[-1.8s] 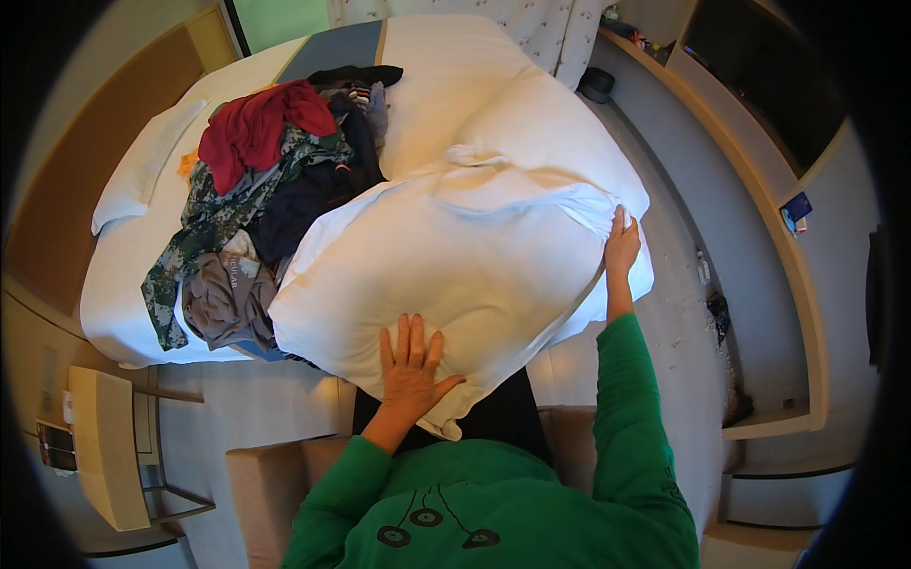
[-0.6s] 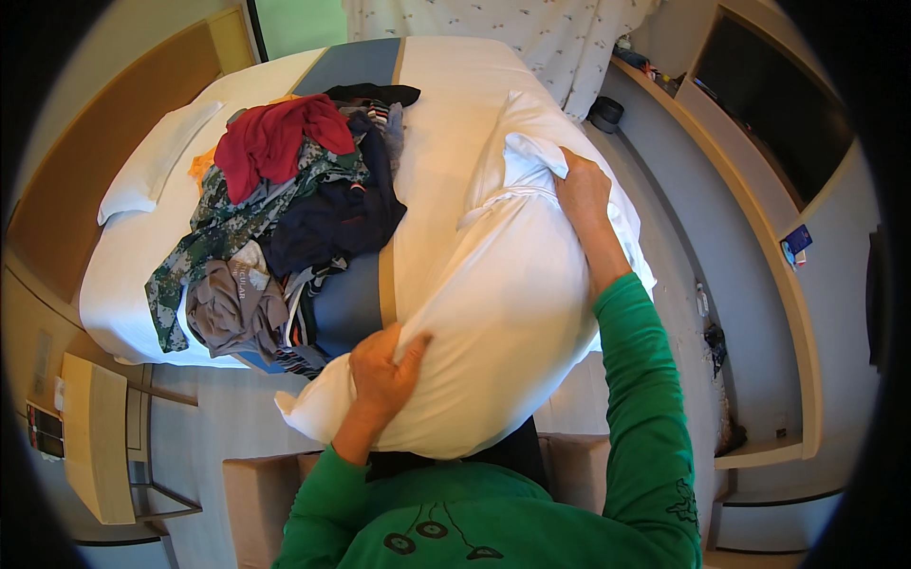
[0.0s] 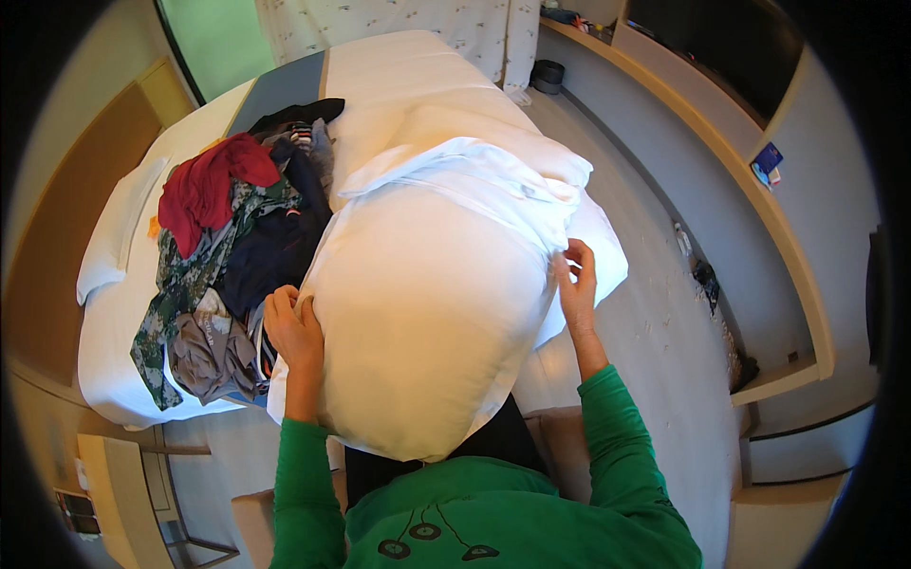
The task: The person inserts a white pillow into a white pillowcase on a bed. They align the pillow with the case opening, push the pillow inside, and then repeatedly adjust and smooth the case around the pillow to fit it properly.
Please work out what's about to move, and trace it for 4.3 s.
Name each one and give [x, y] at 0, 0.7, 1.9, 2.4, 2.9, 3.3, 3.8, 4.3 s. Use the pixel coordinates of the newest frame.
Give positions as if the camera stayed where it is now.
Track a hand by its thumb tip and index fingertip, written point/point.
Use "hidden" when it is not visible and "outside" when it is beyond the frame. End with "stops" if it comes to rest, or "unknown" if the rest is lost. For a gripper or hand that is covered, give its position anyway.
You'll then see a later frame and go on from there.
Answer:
white pillow: [463, 135] [486, 138] [424, 144] [439, 136] [402, 246] [405, 259] [474, 198] [352, 303]
white pillowcase: [427, 292] [428, 270] [405, 296] [411, 306] [387, 308] [380, 328] [386, 339] [291, 237]
left hand: [318, 295]/[303, 299] [493, 393]/[473, 391] [479, 448]/[474, 442] [386, 307]/[340, 269] [416, 361]/[371, 319] [406, 457]/[346, 428] [385, 448]/[367, 430] [108, 227]/[90, 206]
right hand: [550, 254]/[570, 237] [537, 238]/[539, 225] [462, 222]/[471, 159] [414, 176]/[408, 165] [382, 162]/[376, 139] [369, 209]/[395, 198] [403, 208]/[441, 192] [576, 96]/[560, 138]

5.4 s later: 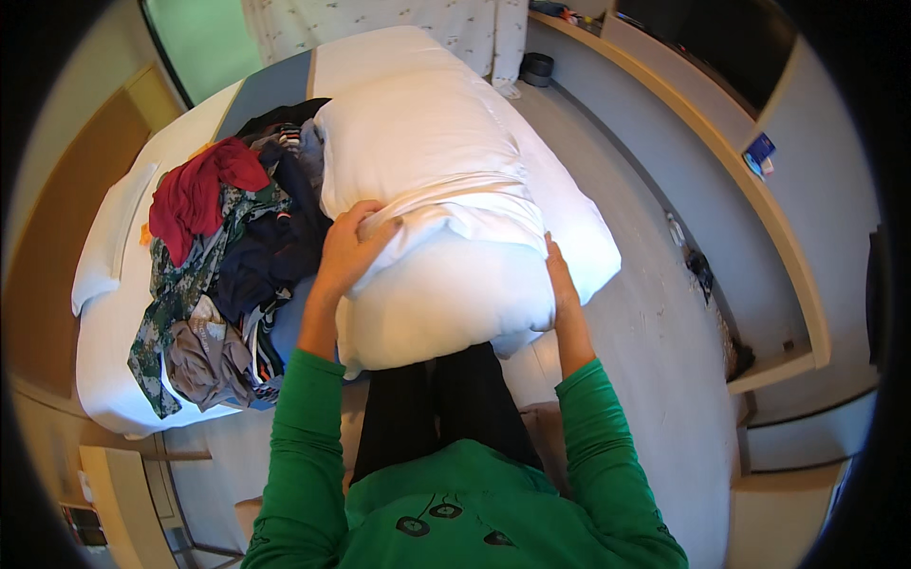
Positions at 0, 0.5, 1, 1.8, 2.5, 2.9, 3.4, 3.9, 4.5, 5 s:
white pillow: [444, 299] [402, 322] [383, 309] [389, 336] [415, 384] [405, 388] [435, 393] [439, 371] [440, 374] [465, 381]
white pillowcase: [427, 171] [421, 184] [430, 186] [432, 205] [436, 226] [425, 232] [436, 216] [445, 206] [444, 212] [444, 215]
left hand: [389, 224]/[379, 219] [392, 234]/[366, 222] [483, 281]/[482, 269] [479, 359]/[475, 357] [432, 314]/[407, 279] [356, 331]/[330, 319] [478, 330]/[460, 282] [424, 263]/[433, 256] [480, 303]/[477, 280] [490, 283]/[492, 267]
right hand: [545, 236]/[532, 240] [443, 352]/[469, 311] [467, 361]/[496, 317] [531, 302]/[533, 285] [485, 363]/[482, 326] [473, 362]/[473, 323] [478, 285]/[493, 279] [491, 320]/[477, 295] [494, 279]/[506, 270] [504, 282]/[516, 281]

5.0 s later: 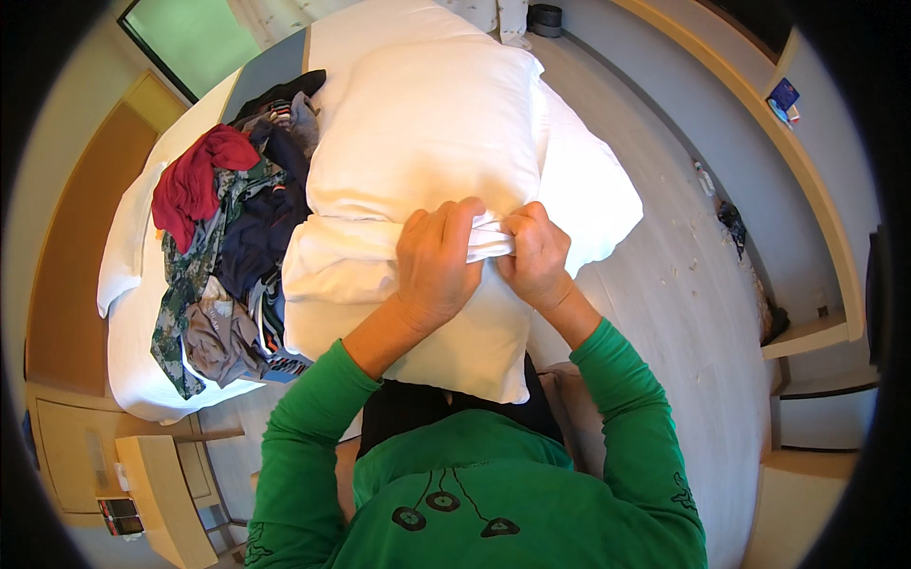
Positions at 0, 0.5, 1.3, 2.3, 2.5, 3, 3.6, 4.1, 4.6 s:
white pillow: [455, 341] [461, 345] [468, 345] [466, 342] [468, 337] [455, 330] [438, 317] [400, 287] [382, 261]
white pillowcase: [420, 164] [429, 165] [428, 168] [426, 169] [425, 165] [434, 165] [421, 154] [409, 134] [397, 128]
left hand: [478, 232]/[475, 214] [488, 261]/[490, 229] [485, 246]/[486, 239] [477, 246]/[471, 244] [474, 241]/[477, 220] [463, 235]/[473, 216] [437, 214]/[442, 198] [389, 174]/[395, 154] [365, 183]/[376, 165]
right hand: [497, 230]/[507, 228] [513, 215]/[525, 202] [505, 230]/[526, 221] [499, 234]/[505, 216] [503, 231]/[505, 213] [553, 301]/[553, 281] [506, 369]/[499, 349] [430, 341]/[439, 333] [363, 377]/[345, 354]

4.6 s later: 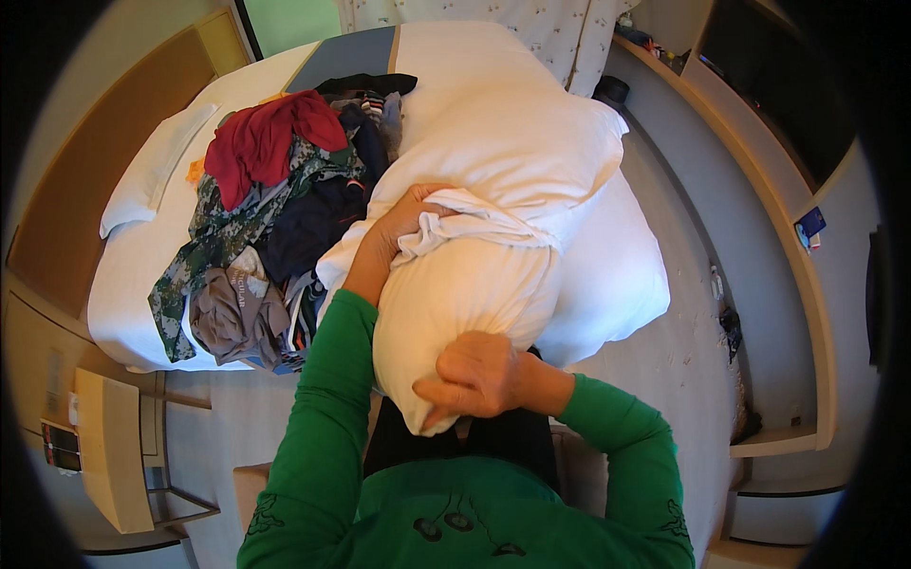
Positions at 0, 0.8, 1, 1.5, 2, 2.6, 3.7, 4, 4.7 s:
white pillow: [463, 299] [453, 324] [454, 327] [448, 329] [450, 341] [470, 352] [407, 334] stops
white pillowcase: [498, 171] [490, 173] [491, 169] [502, 175] [502, 185] [504, 189] [508, 203] [505, 205] [506, 211]
left hand: [450, 212]/[465, 198] [492, 242]/[503, 229] [499, 244]/[512, 235] [485, 259]/[498, 252] [493, 278]/[494, 262] [467, 280]/[479, 266] [497, 312]/[489, 315] [500, 324]/[489, 332] [504, 318]/[500, 320]
right hand: [428, 410]/[426, 386] [489, 242]/[494, 241] [504, 252]/[508, 252] [501, 250]/[509, 255] [495, 258]/[501, 268] [500, 289]/[500, 264] [513, 320]/[522, 311] [509, 326]/[518, 310] [526, 338]/[527, 317]

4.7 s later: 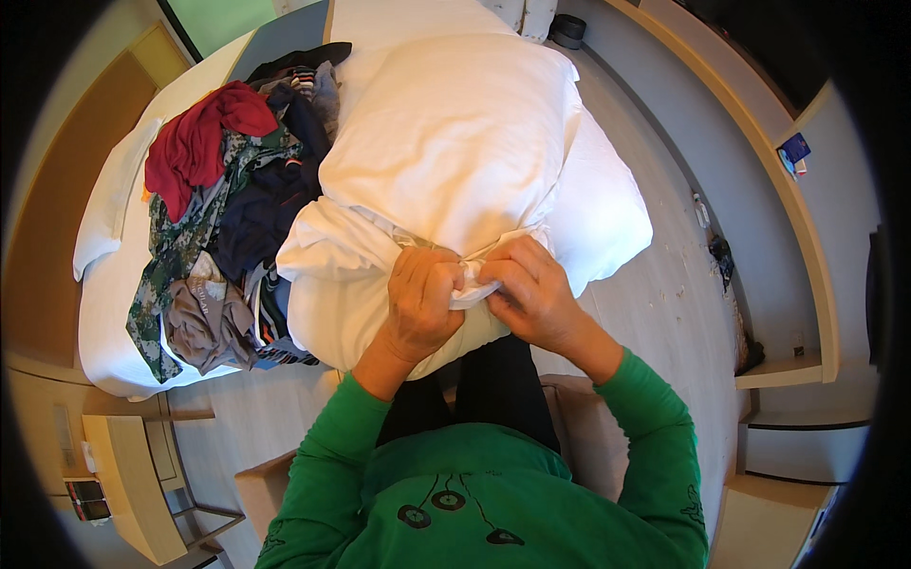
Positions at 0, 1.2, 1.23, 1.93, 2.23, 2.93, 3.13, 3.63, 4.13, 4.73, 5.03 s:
white pillow: [356, 316] [357, 316] [356, 317] [352, 323] [342, 322] [339, 315] [350, 299] [309, 284] [365, 280] [421, 244] [421, 266]
white pillowcase: [444, 159] [446, 159] [444, 158] [441, 163] [440, 165] [393, 159] [385, 150] [403, 160] [387, 151] [397, 137] [392, 155]
left hand: [462, 275]/[455, 279] [473, 277]/[451, 292] [471, 279]/[453, 293] [478, 299]/[469, 273] [466, 301]/[448, 261] [492, 276]/[464, 247] [506, 238]/[488, 211] [437, 285]/[417, 271] [367, 258]/[321, 232] [405, 288]/[384, 275] [396, 283]/[396, 281]
right hand: [490, 294]/[485, 272] [479, 287]/[474, 259] [476, 287]/[472, 260] [470, 266]/[474, 264] [476, 276]/[481, 269] [404, 126]/[411, 116] [371, 102]/[377, 96] [461, 84]/[469, 102] [466, 33]/[473, 85] [423, 22]/[436, 41] [427, 104]/[439, 118]

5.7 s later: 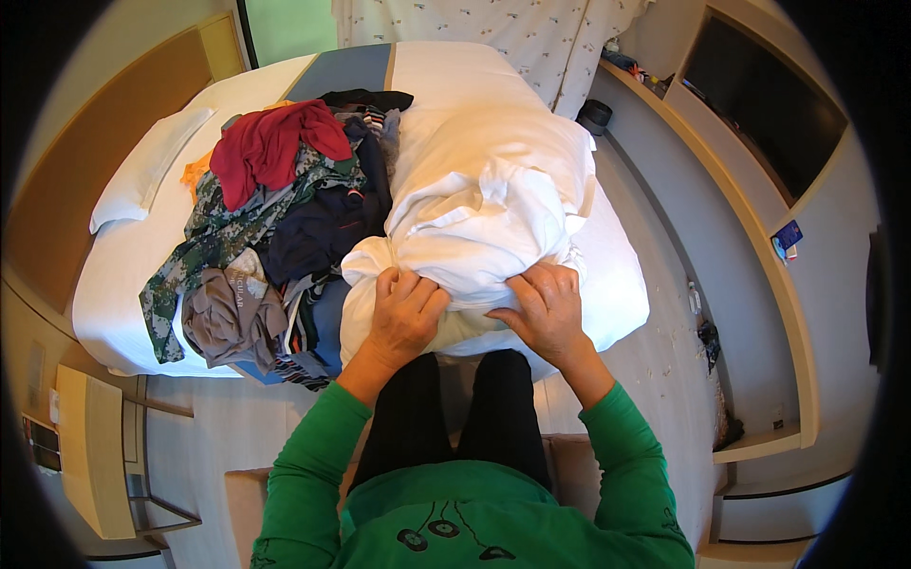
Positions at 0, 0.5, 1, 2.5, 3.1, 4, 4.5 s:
white pillow: [463, 324] [487, 319] [421, 310] [423, 299] [414, 298] [485, 307] [485, 312]
white pillowcase: [481, 206] [495, 200] [503, 194] [509, 184] [505, 179] [513, 183] [512, 185]
left hand: [437, 301]/[442, 296] [483, 288]/[482, 272] [504, 257]/[511, 246] [512, 259]/[513, 252] [512, 272]/[518, 248] [508, 251]/[508, 232] [520, 240]/[520, 229]
right hand: [496, 309]/[510, 278] [518, 254]/[529, 241] [535, 235]/[554, 230] [528, 243]/[554, 236] [526, 217]/[546, 216] [522, 240]/[542, 230] [533, 239]/[556, 230]

